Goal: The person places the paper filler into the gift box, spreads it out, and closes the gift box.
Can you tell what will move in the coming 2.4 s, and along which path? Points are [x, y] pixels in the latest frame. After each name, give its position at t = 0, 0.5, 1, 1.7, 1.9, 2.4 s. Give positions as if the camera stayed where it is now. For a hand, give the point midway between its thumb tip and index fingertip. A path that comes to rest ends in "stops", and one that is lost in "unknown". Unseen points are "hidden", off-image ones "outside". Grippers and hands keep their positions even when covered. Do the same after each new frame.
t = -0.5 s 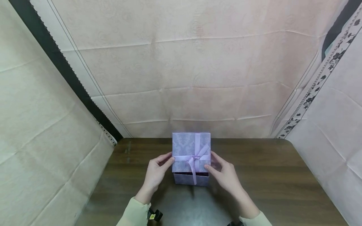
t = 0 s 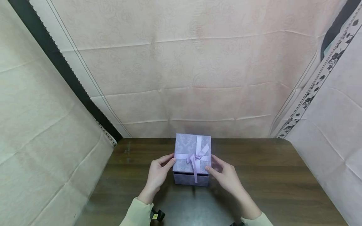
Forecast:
left hand: [175, 157] [175, 159] [175, 160] [175, 162] [176, 163] [176, 166]

